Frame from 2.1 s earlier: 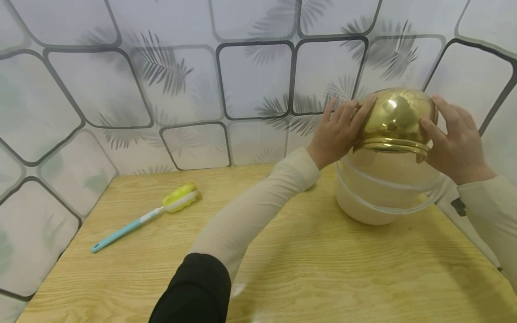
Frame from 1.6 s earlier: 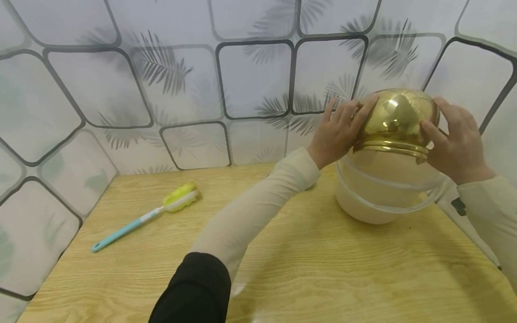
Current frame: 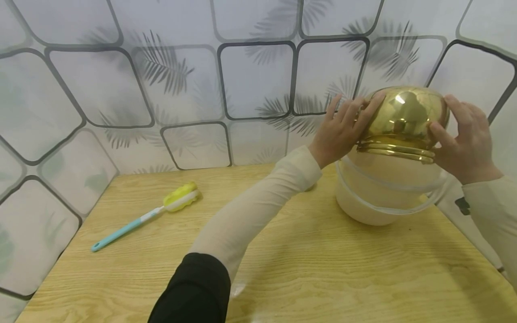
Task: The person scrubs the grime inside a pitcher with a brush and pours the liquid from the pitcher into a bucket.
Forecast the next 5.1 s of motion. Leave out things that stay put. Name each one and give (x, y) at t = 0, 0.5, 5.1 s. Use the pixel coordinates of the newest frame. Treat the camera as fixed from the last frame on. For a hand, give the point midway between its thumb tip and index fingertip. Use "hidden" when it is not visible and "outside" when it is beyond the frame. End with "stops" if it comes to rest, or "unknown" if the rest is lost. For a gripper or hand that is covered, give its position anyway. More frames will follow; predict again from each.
gold metal pitcher: (403, 121) (403, 122) (421, 118)
left hand: (369, 107) (367, 107) (387, 98)

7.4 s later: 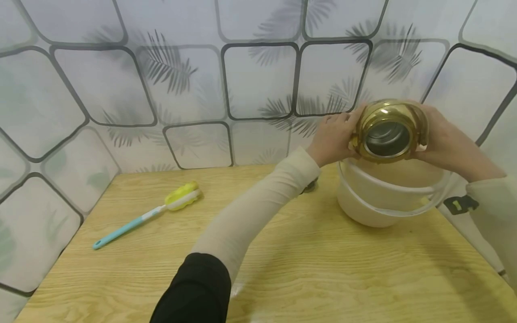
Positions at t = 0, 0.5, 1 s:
gold metal pitcher: (389, 130) (388, 120) (348, 117)
left hand: (361, 133) (359, 123) (322, 119)
right hand: (399, 132) (401, 122) (365, 120)

